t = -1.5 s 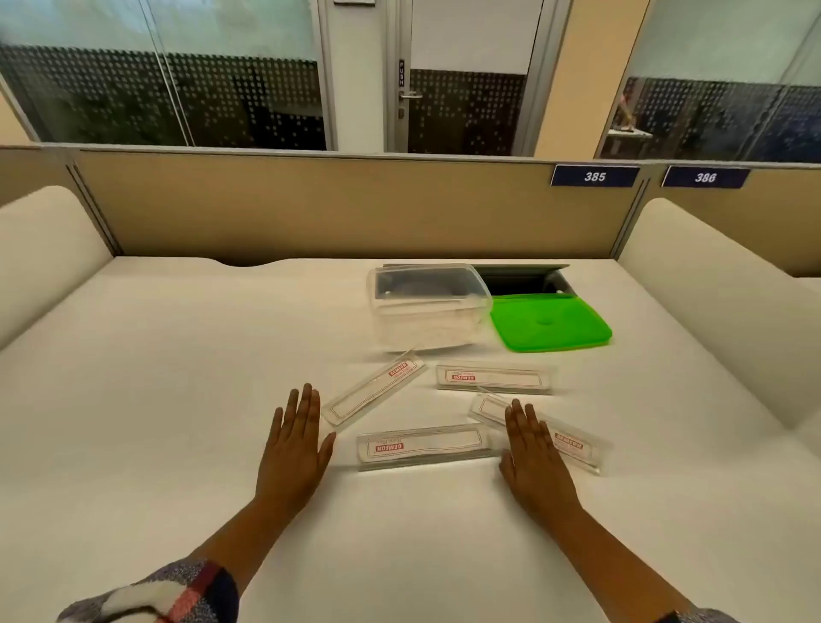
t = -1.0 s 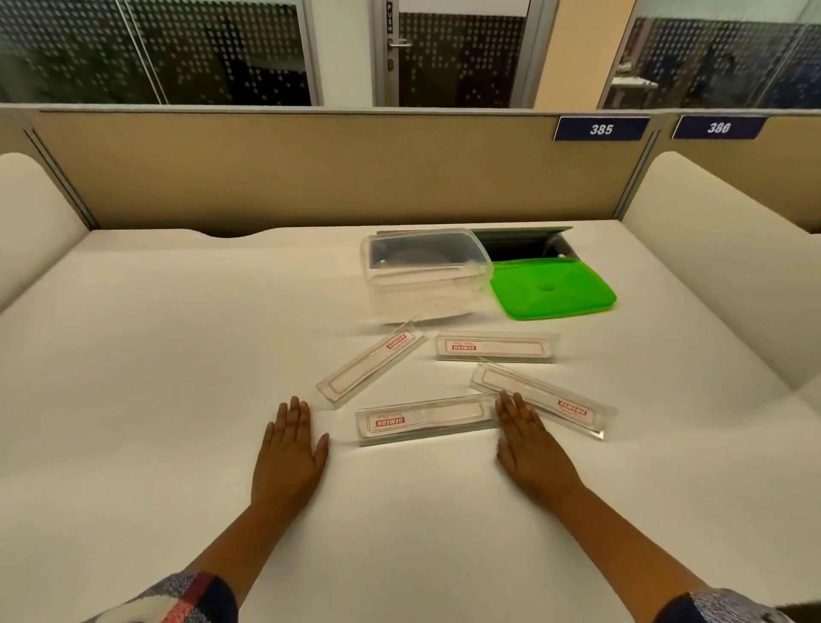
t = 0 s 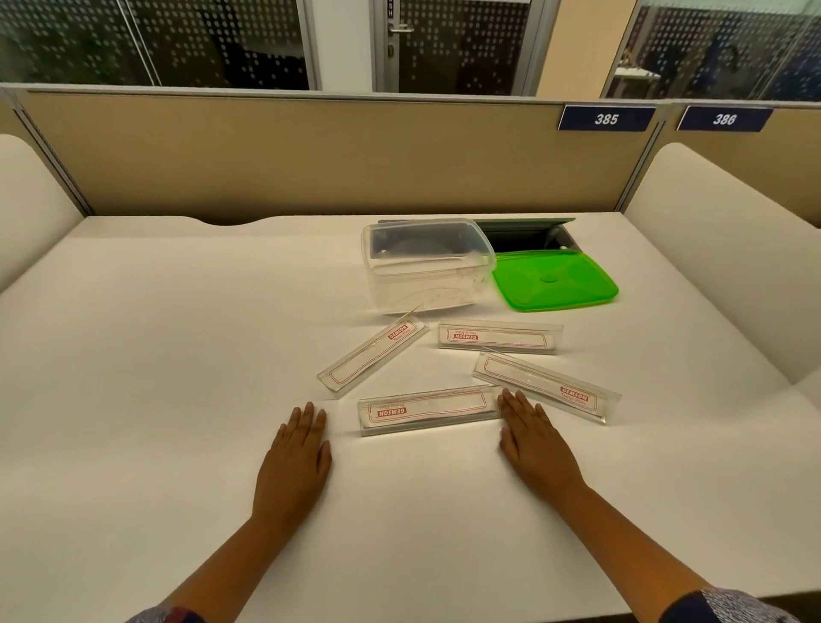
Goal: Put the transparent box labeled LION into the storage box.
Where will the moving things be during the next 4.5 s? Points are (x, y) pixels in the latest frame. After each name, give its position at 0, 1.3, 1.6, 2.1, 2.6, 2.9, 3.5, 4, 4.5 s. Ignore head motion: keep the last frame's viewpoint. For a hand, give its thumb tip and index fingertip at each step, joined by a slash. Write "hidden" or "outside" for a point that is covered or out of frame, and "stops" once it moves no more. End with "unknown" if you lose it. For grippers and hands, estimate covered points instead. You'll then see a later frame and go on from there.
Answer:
transparent box labeled LION: (428, 410) (432, 377) (433, 333) (433, 252) (425, 242) (422, 255) (422, 264) stops
left hand: (329, 441)/(320, 410) (363, 406)/(355, 366) (359, 369)/(355, 329) (361, 271)/(359, 241) (368, 243)/(364, 226) (375, 251)/(367, 240) (379, 247)/(363, 240) (379, 281)/(378, 269) (382, 412)/(371, 372)
right hand: (506, 425)/(502, 391) (510, 388)/(512, 372) (515, 334)/(514, 325) (506, 237)/(505, 243) (485, 224)/(480, 233) (478, 230)/(479, 238) (466, 241)/(471, 239) (449, 278)/(455, 256) (426, 372)/(435, 337)

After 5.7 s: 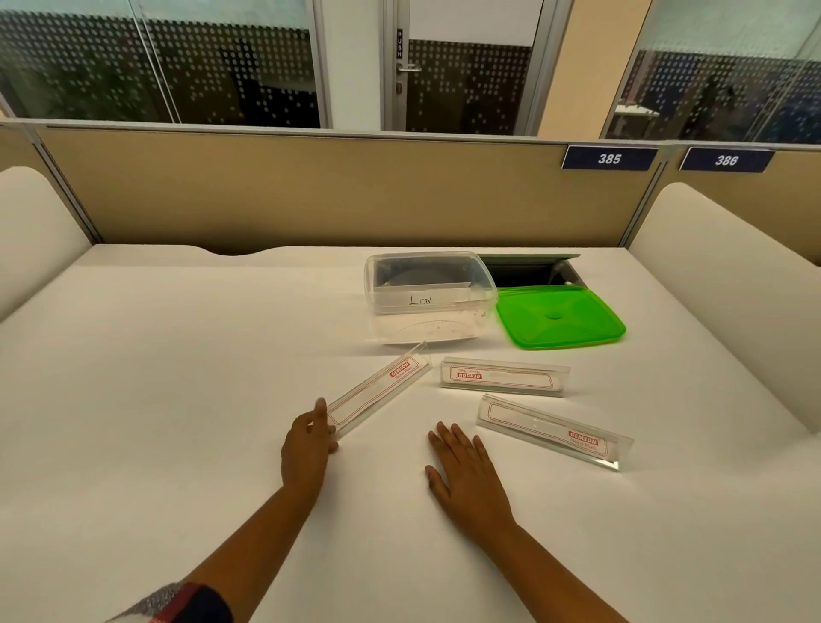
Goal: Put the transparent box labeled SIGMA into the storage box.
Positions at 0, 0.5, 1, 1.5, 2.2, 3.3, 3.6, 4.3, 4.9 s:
transparent box labeled SIGMA: (554, 430) (554, 430) (554, 430) (542, 425) (518, 381) (439, 265) (432, 270) (431, 288) (429, 295)
transparent box labeled OSTRICH: (373, 392) (379, 389) (389, 381) (384, 386) stops
left hand: (321, 401)/(331, 419) (334, 386)/(325, 395) (379, 395)/(373, 381) (473, 431)/(465, 395) (452, 401)/(448, 365) (383, 279)/(377, 261) (376, 277)/(372, 261) (382, 284)/(377, 273) (381, 268)/(376, 258)
right hand: (429, 462)/(432, 424) (489, 452)/(480, 426) (595, 443)/(623, 415) (592, 463)/(631, 430) (575, 421)/(607, 383) (499, 264)/(501, 262) (489, 263)/(491, 265) (485, 263)/(489, 267) (478, 272)/(479, 270)

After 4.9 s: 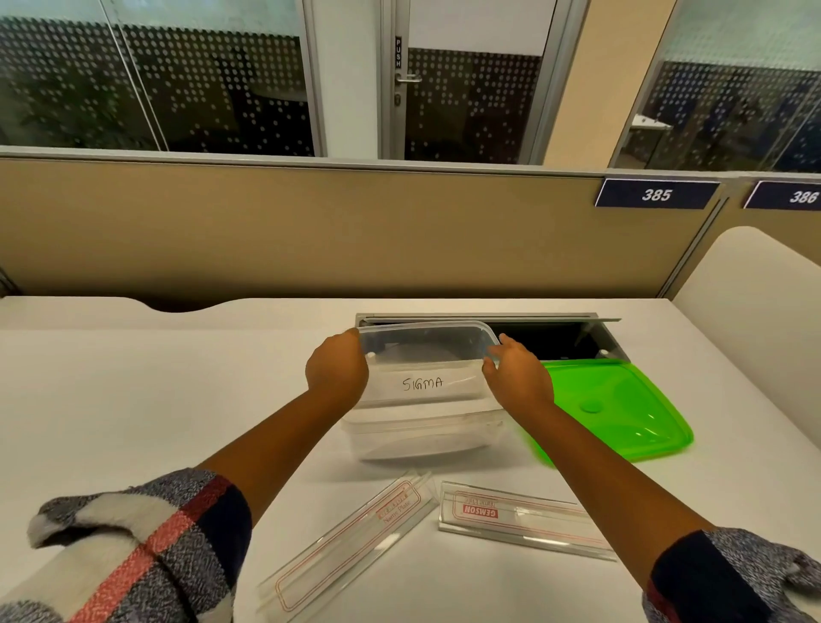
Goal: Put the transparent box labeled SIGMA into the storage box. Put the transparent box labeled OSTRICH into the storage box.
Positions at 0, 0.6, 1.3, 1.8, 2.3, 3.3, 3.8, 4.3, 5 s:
transparent box labeled OSTRICH: (349, 545) (349, 545) (349, 545) (350, 553) (350, 559) (354, 579) (327, 593) (397, 550) (423, 409)
left hand: (357, 353)/(352, 336) (348, 500)/(365, 465) outside/(255, 595) (257, 609)/(260, 575) outside outside outside (272, 589)/(301, 617) (318, 407)/(327, 397)
right hand: (492, 356)/(492, 349) (487, 472)/(485, 433) outside/(495, 577) outside/(499, 575) outside/(496, 576) outside outside (477, 560)/(495, 519) (516, 398)/(518, 392)

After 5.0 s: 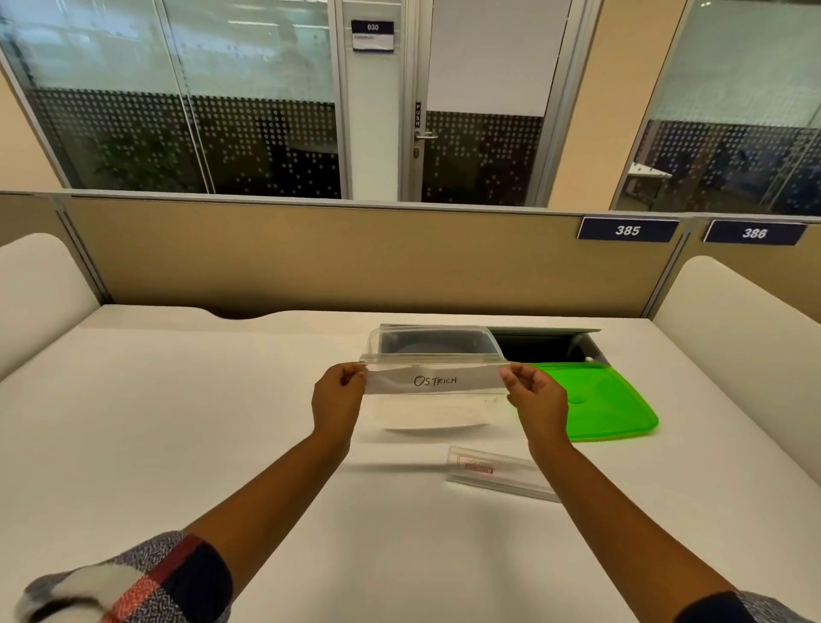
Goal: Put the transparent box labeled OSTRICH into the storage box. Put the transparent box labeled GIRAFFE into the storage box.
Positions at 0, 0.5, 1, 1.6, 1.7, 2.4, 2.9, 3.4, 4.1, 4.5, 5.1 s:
transparent box labeled OSTRICH: (434, 376) (437, 359) (441, 376) (439, 387) (438, 387) (438, 398) (438, 405) stops
transparent box labeled GIRAFFE: (511, 474) (511, 474) (511, 474) (511, 474) (511, 474) (511, 474) (511, 474) (511, 474) (508, 471) (481, 439) (444, 351)
left hand: (359, 371)/(364, 366) (361, 363)/(369, 349) (393, 378)/(379, 368) (388, 376)/(375, 374) (387, 375)/(375, 375) (390, 379)/(377, 387) (388, 369)/(377, 357) (420, 476)/(422, 446) (431, 484)/(442, 467) (415, 456)/(412, 427) (381, 363)/(364, 344)
right hand: (502, 370)/(505, 368) (502, 349)/(503, 348) (495, 366)/(503, 370) (486, 371)/(498, 379) (484, 370)/(497, 384) (482, 366)/(503, 387) (502, 362)/(499, 373) (568, 471)/(587, 447) (569, 487)/(575, 467) (545, 448)/(550, 442) (500, 359)/(505, 355)

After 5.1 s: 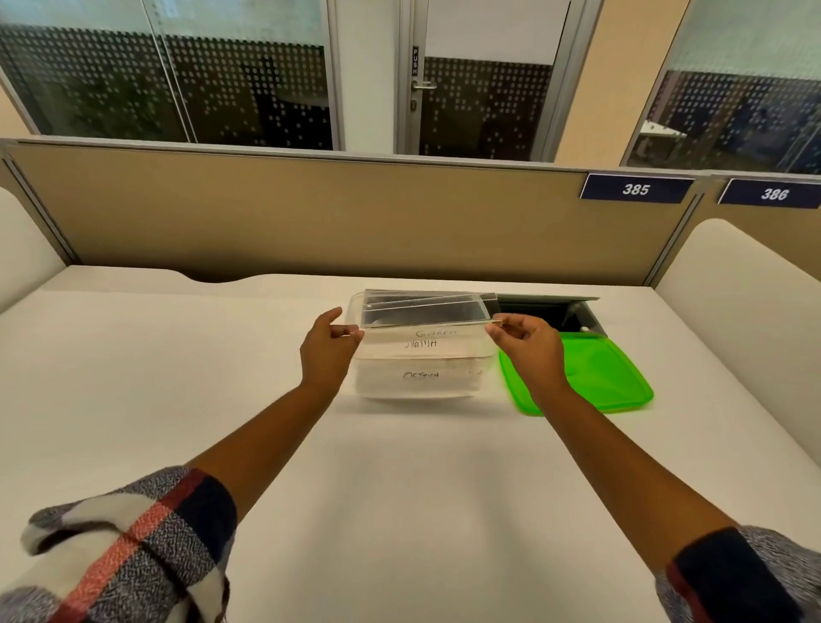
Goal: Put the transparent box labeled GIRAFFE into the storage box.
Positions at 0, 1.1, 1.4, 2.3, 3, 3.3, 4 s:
transparent box labeled GIRAFFE: (427, 319) (425, 348) (425, 356) (421, 366) (423, 366) (424, 372) (423, 375)
left hand: (358, 331)/(339, 310) (382, 361)/(369, 333) (380, 378)/(373, 345) (384, 387)/(373, 349) (381, 385)/(371, 345) (390, 361)/(369, 332) (390, 503)/(388, 459)
right hand: (487, 328)/(493, 323) (478, 330)/(484, 345) (469, 338)/(485, 345) (460, 353)/(488, 351) (460, 351)/(486, 354) (467, 351)/(486, 332) (478, 490)/(501, 438)

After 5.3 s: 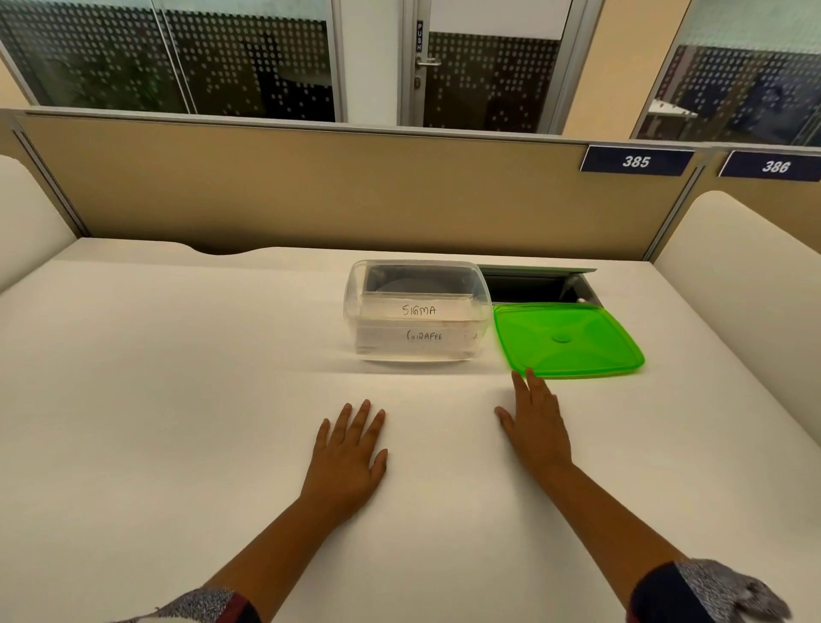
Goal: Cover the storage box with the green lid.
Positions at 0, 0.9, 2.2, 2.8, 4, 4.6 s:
green plastic lid: (566, 339) (563, 399) (432, 371) (420, 316) (418, 298) (418, 299)
left hand: (382, 446)/(378, 404) (375, 448)/(384, 423) (355, 371)/(350, 368) (345, 274)/(334, 270) (356, 263)/(348, 267) (352, 266)/(347, 288)
right hand: (503, 402)/(523, 367) (505, 459)/(507, 451) (508, 357)/(519, 365) (491, 290)/(504, 275) (479, 264)/(485, 271) (483, 269)/(489, 273)

